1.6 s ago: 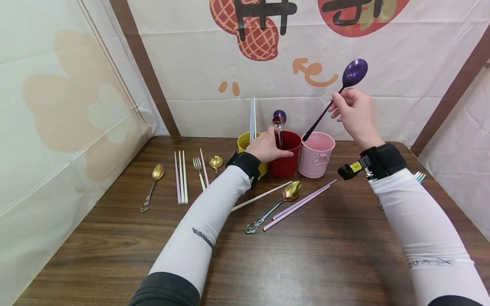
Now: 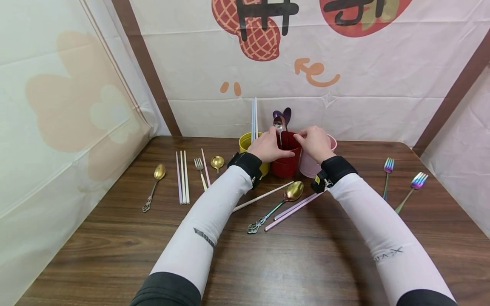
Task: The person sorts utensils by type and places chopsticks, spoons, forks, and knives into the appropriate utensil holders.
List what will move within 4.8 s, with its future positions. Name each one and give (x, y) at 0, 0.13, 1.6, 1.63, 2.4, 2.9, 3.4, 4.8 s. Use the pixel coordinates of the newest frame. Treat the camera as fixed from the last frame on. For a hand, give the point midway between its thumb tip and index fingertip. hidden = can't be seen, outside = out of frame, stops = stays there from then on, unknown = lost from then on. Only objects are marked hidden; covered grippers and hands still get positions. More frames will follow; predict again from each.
small iridescent fork: (387, 180) (387, 180) (387, 180) (387, 180) (385, 183) (387, 183) (391, 182) (336, 130)
left hand: (275, 143) (276, 143) (301, 140) (301, 141) (302, 142) (303, 142) stops
right hand: (286, 137) (285, 136) (372, 157) (373, 160) (373, 184) (372, 184) (378, 176) (320, 135)

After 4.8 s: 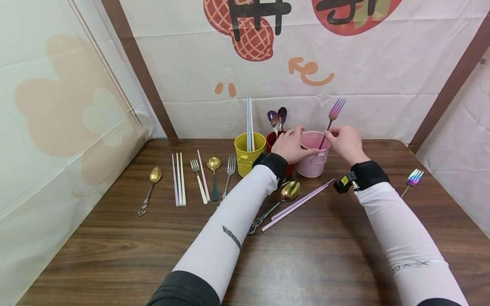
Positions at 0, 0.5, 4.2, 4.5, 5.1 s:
small iridescent fork: (328, 129) (324, 134) (312, 137) stops
large iridescent fork: (404, 192) (404, 192) hidden (396, 165) (380, 117)

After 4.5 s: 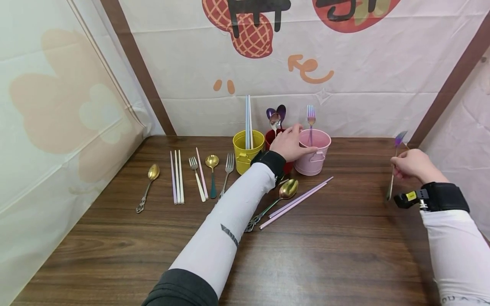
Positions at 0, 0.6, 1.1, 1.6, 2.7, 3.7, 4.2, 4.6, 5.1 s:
large iridescent fork: (394, 164) (379, 115) (362, 96) (336, 115) (310, 134) stops
pink chopstick: (293, 206) (293, 206) (293, 206) (293, 206) (293, 206) (294, 206) (295, 203) (295, 200) (278, 179)
left hand: (300, 140) (300, 140) (300, 140) (300, 140) (299, 139) (286, 200) (283, 202) (284, 202) (267, 185)
right hand: (381, 164) (366, 120) (345, 103) (323, 120) (314, 138) (323, 142) (329, 154) (332, 154) (316, 146)

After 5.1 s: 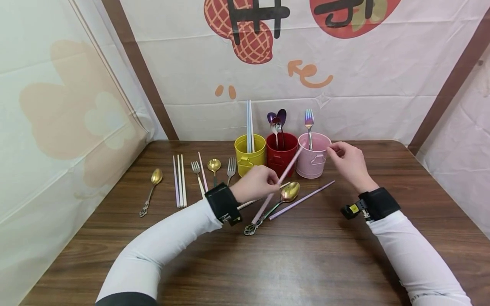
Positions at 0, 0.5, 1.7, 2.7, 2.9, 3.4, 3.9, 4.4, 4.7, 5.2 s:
pink chopstick: (279, 182) (241, 133) (236, 129) (249, 136) stops
lavender chopstick: (302, 200) (302, 200) (302, 200) (302, 200) (302, 200) (302, 200) (304, 200) (306, 201) (304, 201) (266, 185)
left hand: (268, 188) (234, 140) (228, 131) (228, 134) (229, 133) (268, 162) (292, 199) (292, 202) (288, 205) (254, 190)
right hand: (317, 149) (269, 143) (244, 142) (245, 142) (249, 142) (290, 137) (322, 157) (339, 163) (340, 156) (318, 151)

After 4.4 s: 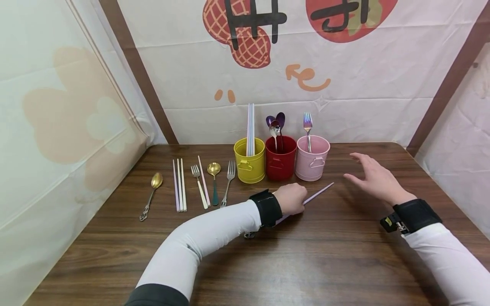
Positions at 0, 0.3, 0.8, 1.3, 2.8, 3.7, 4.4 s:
lavender chopstick: (304, 202) (302, 203) (264, 187) (238, 150) (227, 120) (240, 137) (246, 139)
left hand: (291, 205) (288, 207) (253, 192) (227, 156) (223, 125) (229, 141) (226, 147)
right hand: (338, 165) (339, 158) (317, 153) (283, 143) (245, 144) stops

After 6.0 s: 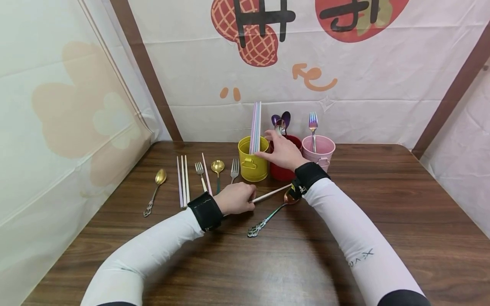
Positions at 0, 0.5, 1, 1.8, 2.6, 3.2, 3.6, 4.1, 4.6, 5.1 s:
cream chopstick: (255, 201) (241, 195) (217, 164) (223, 99) (245, 129) (248, 135) stops
left hand: (242, 203) (229, 198) (208, 166) (218, 107) (236, 132) (236, 139) (231, 137) (237, 145) (267, 195) (269, 210)
right hand: (251, 143) (251, 143) (251, 143) (251, 143) (251, 143) (251, 143) (253, 142) (274, 141) (279, 144) (279, 144)

